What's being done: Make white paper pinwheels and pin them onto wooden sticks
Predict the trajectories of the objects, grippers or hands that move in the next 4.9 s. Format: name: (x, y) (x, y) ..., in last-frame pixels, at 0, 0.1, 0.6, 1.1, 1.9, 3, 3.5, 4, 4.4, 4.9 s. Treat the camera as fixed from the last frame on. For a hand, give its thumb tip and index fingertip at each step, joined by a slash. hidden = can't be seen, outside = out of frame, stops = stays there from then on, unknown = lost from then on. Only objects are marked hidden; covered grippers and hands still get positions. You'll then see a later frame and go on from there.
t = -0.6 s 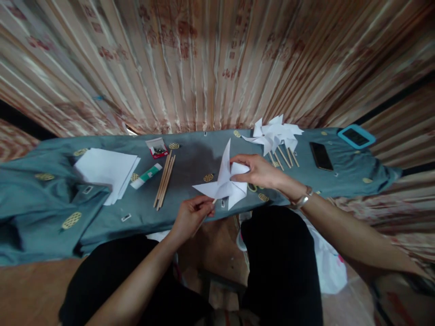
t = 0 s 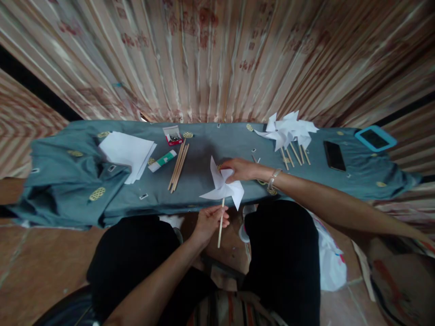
white paper pinwheel on a wooden stick: (223, 187) (223, 188) (224, 189) (223, 188) (222, 187) (220, 136) (226, 126) (221, 123) (222, 132) (222, 134)
left hand: (231, 206)/(229, 210) (231, 207)/(229, 210) (233, 208)/(231, 211) (230, 206)/(231, 212) (231, 205)/(232, 212) (232, 160)/(229, 164) (234, 148)/(231, 151) (225, 159)/(223, 158) (222, 166)/(219, 165) (221, 168)/(218, 167)
right hand: (227, 183)/(218, 175) (227, 184)/(219, 177) (227, 185)/(221, 179) (226, 184)/(222, 180) (226, 185)/(220, 181) (262, 152)/(257, 154) (224, 178)/(225, 177) (220, 171)/(220, 172) (245, 142)/(242, 143) (234, 147)/(234, 149)

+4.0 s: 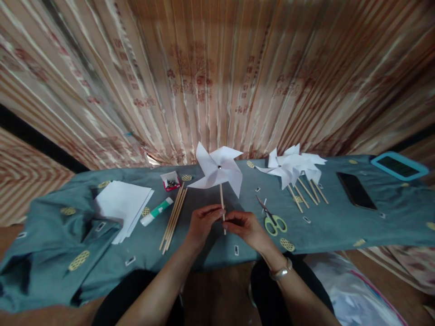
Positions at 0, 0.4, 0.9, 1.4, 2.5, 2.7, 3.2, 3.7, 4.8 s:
white paper pinwheel on a wooden stick: (220, 170) (221, 178) (221, 181) (220, 180) (218, 181) (217, 181) (219, 181) stops
left hand: (226, 211)/(224, 208) (223, 219)/(220, 215) (222, 221)/(220, 217) (222, 221)/(220, 218) (221, 220)/(218, 217) (221, 220)/(219, 217) (222, 221)/(221, 217) (224, 226)/(221, 222) (224, 222)/(222, 219)
right hand: (221, 227)/(222, 225) (247, 192)/(244, 188) (234, 198)/(236, 197) (231, 201)/(231, 205) (239, 196)/(241, 193) (236, 198)/(238, 195) (226, 208)/(227, 208) (244, 191)/(248, 184) (229, 206)/(231, 209)

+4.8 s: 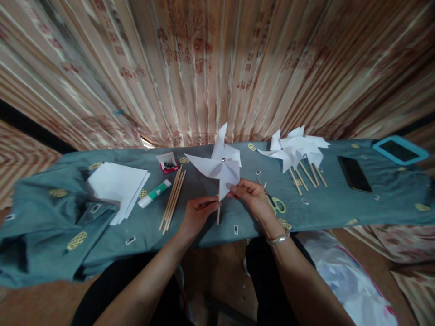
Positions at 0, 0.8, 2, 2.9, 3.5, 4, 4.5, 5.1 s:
white paper pinwheel on a wooden stick: (222, 164) (225, 166) (225, 164) (230, 168) (226, 165) (225, 164) (229, 162) (276, 146)
left hand: (224, 204)/(222, 201) (225, 207)/(222, 203) (225, 204)/(222, 201) (229, 210)/(225, 205) (224, 205)/(222, 201) (226, 204)/(223, 200) (230, 203)/(228, 199) (240, 203)/(238, 196)
right hand: (230, 188)/(231, 191) (246, 175)/(248, 168) (234, 187)/(234, 194) (258, 174)/(260, 168) (247, 181)/(247, 183) (234, 190)/(234, 194) (224, 197)/(227, 197) (263, 183)/(265, 183)

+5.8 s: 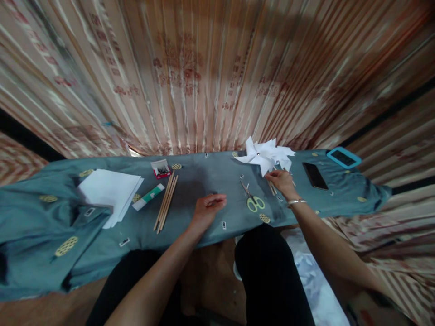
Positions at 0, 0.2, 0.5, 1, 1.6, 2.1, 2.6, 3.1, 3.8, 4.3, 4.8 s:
square sheet of white paper: (111, 190) (111, 190) (111, 190) (111, 190) (111, 190) (111, 190) (111, 190) (116, 194) (166, 182) (209, 211) (210, 205)
left hand: (227, 203)/(226, 198) (226, 203)/(226, 199) (225, 205)/(225, 200) (218, 218)/(220, 214) (209, 240)/(215, 222) (212, 237)/(214, 225) (215, 246)/(219, 229) (213, 249)/(219, 241) (208, 239)/(215, 226) (203, 249)/(205, 214) (197, 230)/(206, 224)
right hand: (265, 176)/(266, 178) (264, 176)/(265, 177) (264, 176)/(266, 177) (234, 214)/(230, 203) (225, 234)/(219, 209) outside (115, 189)/(125, 200) (135, 185)/(141, 183) (193, 169)/(200, 168) (216, 187)/(218, 188) (206, 239)/(204, 217)

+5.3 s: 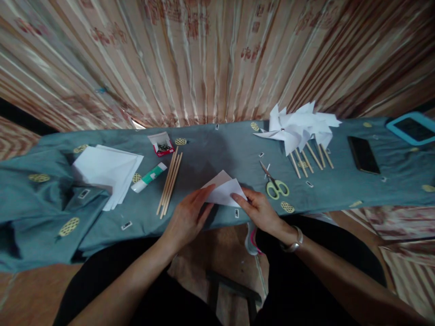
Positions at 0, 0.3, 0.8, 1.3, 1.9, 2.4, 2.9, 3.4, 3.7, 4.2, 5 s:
left hand: (212, 205)/(215, 187) (223, 220)/(234, 203) (225, 229)/(226, 202) (226, 229)/(225, 201) (226, 228)/(225, 201) (225, 228)/(225, 201) (224, 228)/(225, 201) (224, 228)/(224, 201) (224, 227)/(225, 200) (219, 226)/(222, 200) (216, 230)/(219, 204)
right hand: (232, 196)/(228, 198) (230, 189)/(231, 181) (227, 187)/(225, 179) (227, 186)/(223, 179) (227, 186)/(223, 178) (229, 182)/(222, 175) (230, 179)/(223, 172) (227, 189)/(223, 175) (228, 198)/(228, 178) (254, 199)/(253, 179) (254, 199)/(251, 181)

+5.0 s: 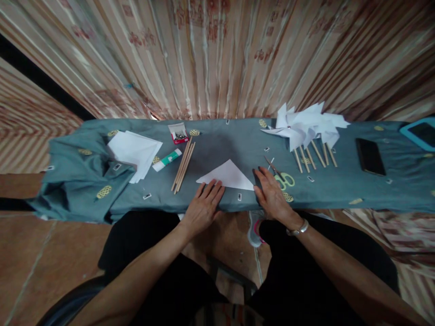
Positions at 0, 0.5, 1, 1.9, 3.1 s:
square sheet of white paper: (228, 177) (228, 176) (230, 179) (233, 183) (228, 196)
scissors with light green handles: (279, 176) (279, 176) (279, 176) (281, 175) (258, 181)
left hand: (220, 211)/(224, 188) (220, 209)/(223, 189) (221, 207)/(222, 190) (226, 169)/(224, 172) (234, 173)/(231, 177)
right hand: (256, 186)/(255, 171) (250, 185)/(248, 170) (246, 189)/(246, 174) (285, 182)/(288, 177) (262, 189)/(252, 176)

